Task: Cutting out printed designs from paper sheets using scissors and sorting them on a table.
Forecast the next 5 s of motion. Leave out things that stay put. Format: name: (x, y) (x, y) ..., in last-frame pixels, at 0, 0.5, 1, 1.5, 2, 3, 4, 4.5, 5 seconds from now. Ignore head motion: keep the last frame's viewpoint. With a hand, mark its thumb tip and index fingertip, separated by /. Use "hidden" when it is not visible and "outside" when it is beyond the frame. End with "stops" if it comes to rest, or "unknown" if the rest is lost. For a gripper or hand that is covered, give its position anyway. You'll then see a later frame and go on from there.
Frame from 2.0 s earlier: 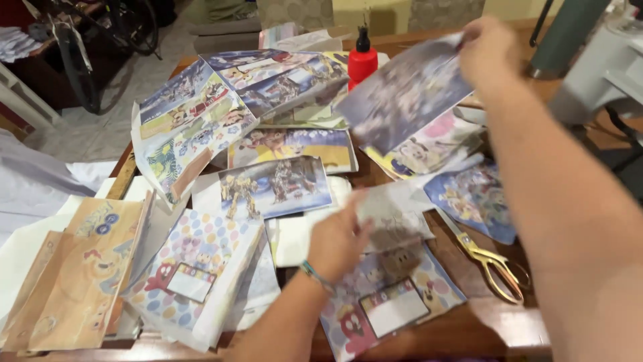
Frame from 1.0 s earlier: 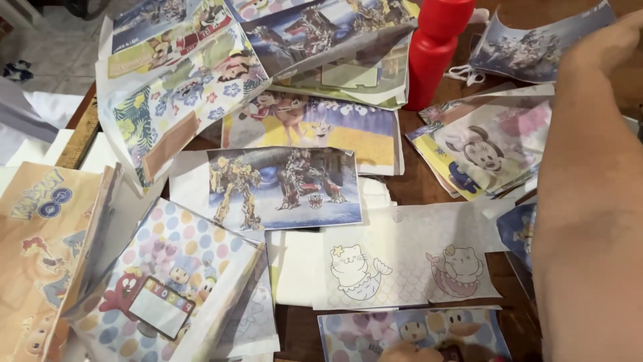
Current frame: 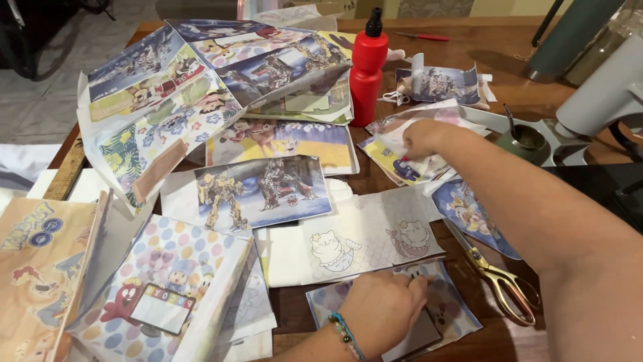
Minnie Mouse printed sheet: (432, 131) (433, 114) (427, 131) (431, 133) (436, 134) (445, 102) (432, 127) (433, 136) (433, 128)
left hand: (423, 300)/(424, 281) (425, 299)/(412, 290) (422, 299)/(408, 290) stops
right hand: (403, 160)/(413, 157) (442, 124)/(440, 124) (424, 142)/(425, 139) (419, 167)/(414, 142) (410, 167)/(413, 157) (479, 97)/(472, 93) (429, 145)/(412, 117) (404, 168)/(406, 134) (435, 165)/(406, 124)

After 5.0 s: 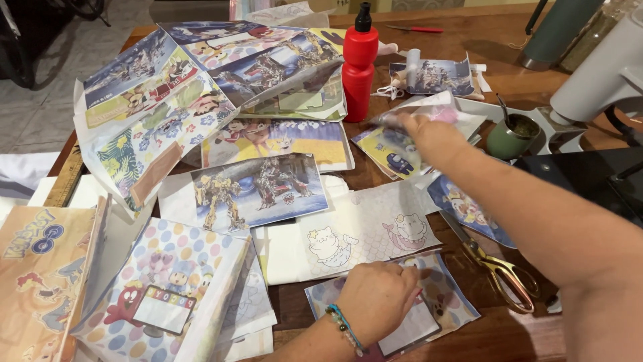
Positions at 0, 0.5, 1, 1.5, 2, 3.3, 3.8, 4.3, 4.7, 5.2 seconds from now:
Minnie Mouse printed sheet: (427, 121) (441, 109) (435, 106) (443, 102) (439, 89) (429, 113) (429, 108) (421, 109) (432, 104) (443, 86)
yellow Among Us printed sheet: (390, 153) (390, 153) (390, 153) (390, 153) (390, 153) (390, 153) (390, 153) (421, 118) (425, 113) (433, 98)
left hand: (421, 290)/(404, 284) (420, 291)/(412, 279) (413, 163)/(411, 161) (404, 142)/(410, 133) (384, 156)/(383, 161) (392, 145)/(397, 135) (395, 173)/(394, 168) (390, 154)/(388, 158) (402, 124)/(401, 128) (389, 171)/(390, 170)
right hand: (429, 158)/(399, 118) (455, 129)/(435, 132) (428, 133)/(418, 124) (434, 139)/(426, 130) (456, 94)/(455, 99) (422, 139)/(430, 129) (439, 119)/(411, 98) (431, 140)/(427, 127) (417, 140)/(425, 125) (459, 99)/(468, 102)

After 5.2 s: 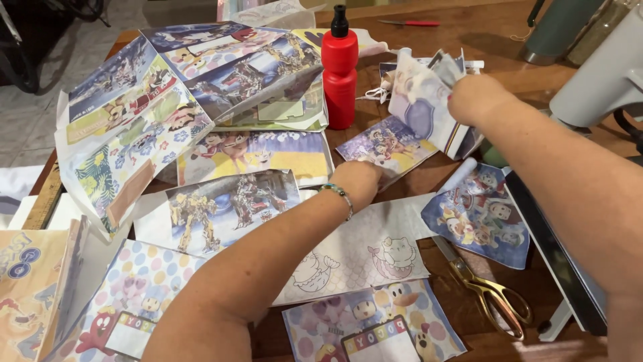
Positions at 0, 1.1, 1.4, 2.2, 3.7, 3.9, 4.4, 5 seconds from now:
Minnie Mouse printed sheet: (437, 90) (431, 114) (435, 116) (454, 173) stops
yellow Among Us printed sheet: (422, 109) (404, 132) (406, 124) (374, 150) stops
four-panel cartoon sheet (Coco, Frozen): (387, 147) (388, 153) (386, 159) (296, 180) (345, 305) (354, 310) (358, 317) (340, 322)
left hand: (377, 187)/(378, 184) (380, 148)/(382, 148) (367, 136)/(368, 137) (249, 243)/(269, 230) (288, 334)/(269, 315) (295, 335)/(276, 322) (289, 336)/(278, 323) (293, 353)/(276, 319)
right hand: (454, 104)/(465, 106) (416, 133)/(413, 134) (428, 133)/(427, 135) (356, 175)/(361, 197) (431, 342)/(458, 259) (425, 346)/(453, 271) (423, 357)/(457, 274) (499, 293)/(494, 273)

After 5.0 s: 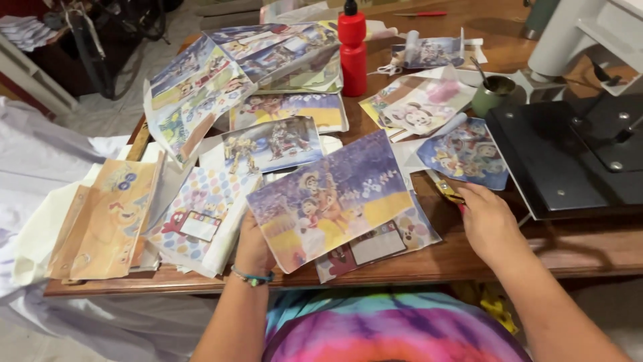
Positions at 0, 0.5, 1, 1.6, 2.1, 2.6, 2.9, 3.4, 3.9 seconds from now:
four-panel cartoon sheet (Coco, Frozen): (330, 201) (321, 231) (345, 243) (351, 232) (374, 184) (324, 123) (344, 123) (302, 167) (336, 217)
gold-handled scissors: (450, 193) (455, 206) (459, 221) (456, 232) (456, 232) (456, 232) (456, 232) (456, 232) hidden
left hand: (296, 220)/(285, 196) (280, 235)/(277, 221) (294, 246)/(308, 228) (285, 197)/(293, 200) (294, 154)/(300, 137) (234, 109)/(235, 126) (210, 88)/(209, 87) (164, 229)/(161, 206) (233, 282)/(244, 272)
right hand: (464, 203)/(460, 188) (483, 243)/(469, 219) (495, 262)/(486, 233) (438, 228)/(430, 213) (384, 198)/(360, 185) (385, 148)/(389, 123) (426, 83)/(427, 54) (474, 156)/(451, 140) (433, 245)/(421, 237)

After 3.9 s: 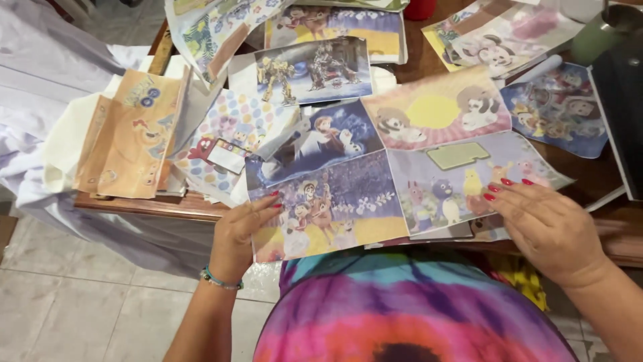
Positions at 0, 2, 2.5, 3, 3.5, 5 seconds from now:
four-panel cartoon sheet (Coco, Frozen): (392, 161) (390, 172) (390, 172) (383, 175) (387, 174) (387, 162)
gold-handled scissors: hidden hidden hidden (628, 316) (522, 323) (493, 300)
left hand: (267, 216)/(279, 208) (253, 136)/(237, 112) (343, 310)/(355, 280) (328, 251)/(338, 266) (339, 237)/(348, 245) (418, 206)/(420, 209)

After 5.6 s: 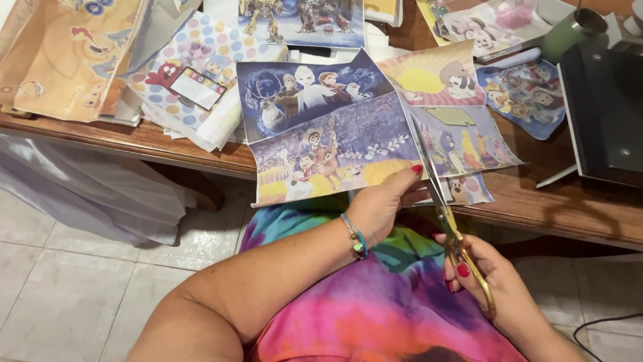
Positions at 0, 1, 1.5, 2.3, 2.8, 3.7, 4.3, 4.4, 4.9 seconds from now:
four-panel cartoon sheet (Coco, Frozen): (382, 121) (383, 120) (384, 123) (383, 124) (384, 121) (387, 128) (393, 133) stops
gold-handled scissors: (450, 226) (450, 222) (449, 220) (452, 226) (458, 224) (453, 223) (442, 212) stops
left hand: (418, 168)/(428, 168) (420, 170)/(434, 172) (420, 172)/(434, 173) (419, 174)/(434, 175) (421, 195)/(432, 194) (277, 163)/(278, 154) (283, 173)/(285, 164) stops
right hand: (456, 266)/(438, 239) (455, 261)/(438, 237) (454, 260)/(439, 239) (456, 259)/(447, 254) (465, 262)/(449, 245) (466, 259)/(445, 240) (454, 256)/(436, 226) (454, 255)/(437, 225) (456, 246)/(439, 228)

